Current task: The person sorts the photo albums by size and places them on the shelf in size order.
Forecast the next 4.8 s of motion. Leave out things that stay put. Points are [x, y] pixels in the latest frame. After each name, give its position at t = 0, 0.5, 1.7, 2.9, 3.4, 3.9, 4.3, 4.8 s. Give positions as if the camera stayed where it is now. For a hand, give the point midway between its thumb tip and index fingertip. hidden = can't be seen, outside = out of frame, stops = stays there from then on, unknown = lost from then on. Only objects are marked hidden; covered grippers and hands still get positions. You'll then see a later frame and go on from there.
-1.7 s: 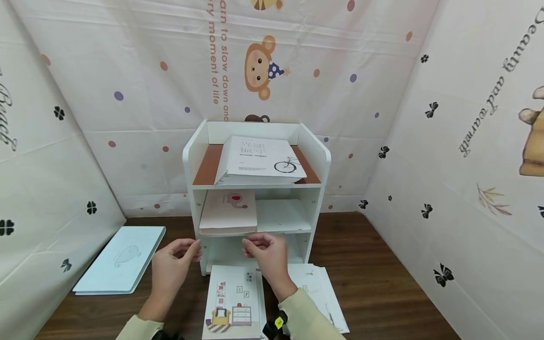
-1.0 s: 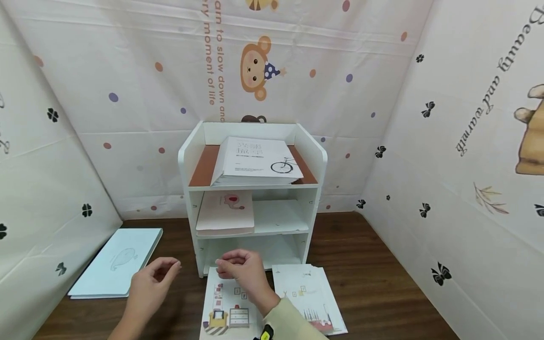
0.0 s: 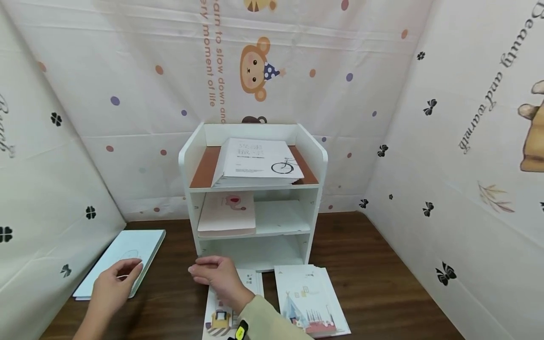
left hand: [140, 265] [121, 263] [93, 274] [91, 277] [91, 277] [89, 279] [86, 278] [83, 281]
right hand: [192, 268] [185, 267] [161, 273] [147, 272] [142, 274] [140, 274] stops

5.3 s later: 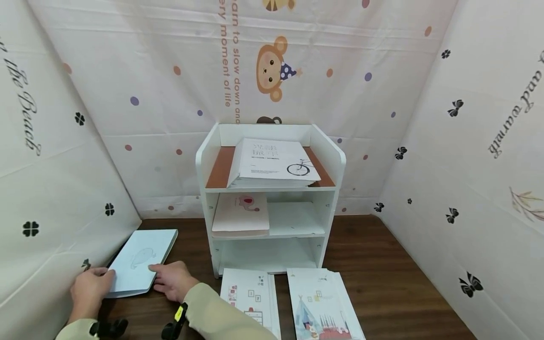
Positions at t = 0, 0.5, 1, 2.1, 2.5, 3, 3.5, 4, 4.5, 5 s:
light blue whale photo albums: [139, 261] [140, 260] [143, 260] [146, 259] [146, 255] [148, 251] [148, 246] [150, 246] [153, 246] [151, 251]
left hand: [102, 278] [104, 279] [111, 278] [118, 276] [120, 273] [122, 266] [119, 265] [122, 267] [124, 269] [120, 274]
right hand: [149, 271] [151, 273] [156, 269] [153, 269] [156, 266] [162, 260] [164, 254] [169, 254] [174, 256] [174, 261]

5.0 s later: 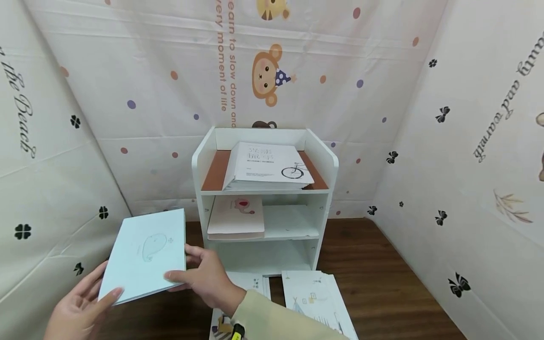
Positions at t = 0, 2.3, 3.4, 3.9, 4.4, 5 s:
light blue whale photo albums: [146, 252] [143, 283] [160, 280] [172, 278] [181, 277] [191, 275]
right hand: [169, 263] [174, 301] [194, 300] [206, 298] [216, 297] [226, 293]

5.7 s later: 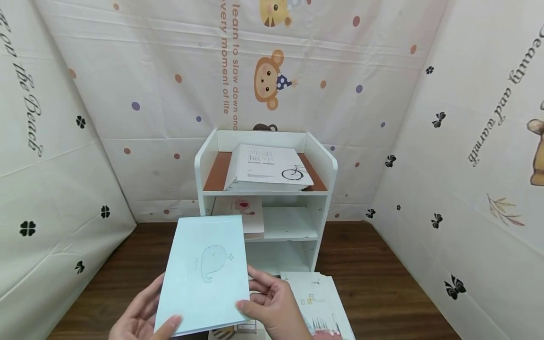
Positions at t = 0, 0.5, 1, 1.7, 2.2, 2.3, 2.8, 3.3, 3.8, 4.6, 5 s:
light blue whale photo albums: [207, 269] [213, 266] [218, 266] [230, 264] [240, 263] [243, 261] [252, 258] [260, 251] [268, 245] [277, 244] [281, 242]
left hand: [173, 294] [182, 292] [190, 293] [203, 290] [215, 287] [218, 287] [226, 282] [236, 272] [245, 265] [254, 263] [257, 261]
right hand: [241, 287] [248, 285] [253, 285] [265, 283] [274, 281] [276, 280] [284, 277] [293, 271] [300, 267] [310, 264] [313, 260]

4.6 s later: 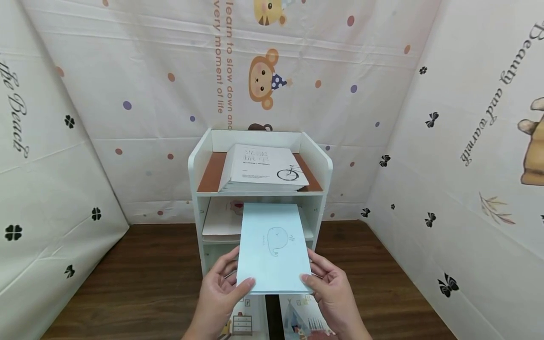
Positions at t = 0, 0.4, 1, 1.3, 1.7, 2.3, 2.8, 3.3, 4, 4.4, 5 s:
light blue whale photo albums: [273, 245] [277, 242] [284, 239] [285, 239] [289, 236] [291, 236] [289, 238] [289, 238] [289, 234] [288, 230] [287, 229]
left hand: [249, 264] [252, 263] [261, 259] [263, 257] [267, 254] [269, 254] [269, 255] [268, 255] [269, 250] stops
right hand: [305, 265] [309, 260] [316, 256] [318, 256] [321, 253] [322, 253] [321, 254] [320, 254] [319, 247] stops

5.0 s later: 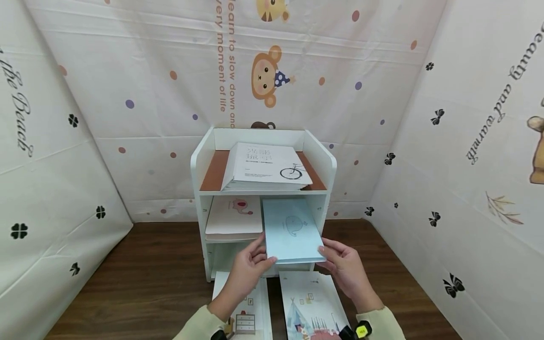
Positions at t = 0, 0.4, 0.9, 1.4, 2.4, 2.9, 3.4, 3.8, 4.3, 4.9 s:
light blue whale photo albums: [291, 229] [291, 227] [290, 222] [290, 219] [289, 216] [288, 213] stops
left hand: [271, 247] [271, 252] [272, 248] [272, 244] [270, 246] [271, 243] [271, 242] [271, 242] [271, 245] [265, 263]
right hand: [321, 245] [319, 253] [319, 249] [318, 246] [317, 246] [316, 242] [316, 241] [316, 241] [314, 243] [302, 256]

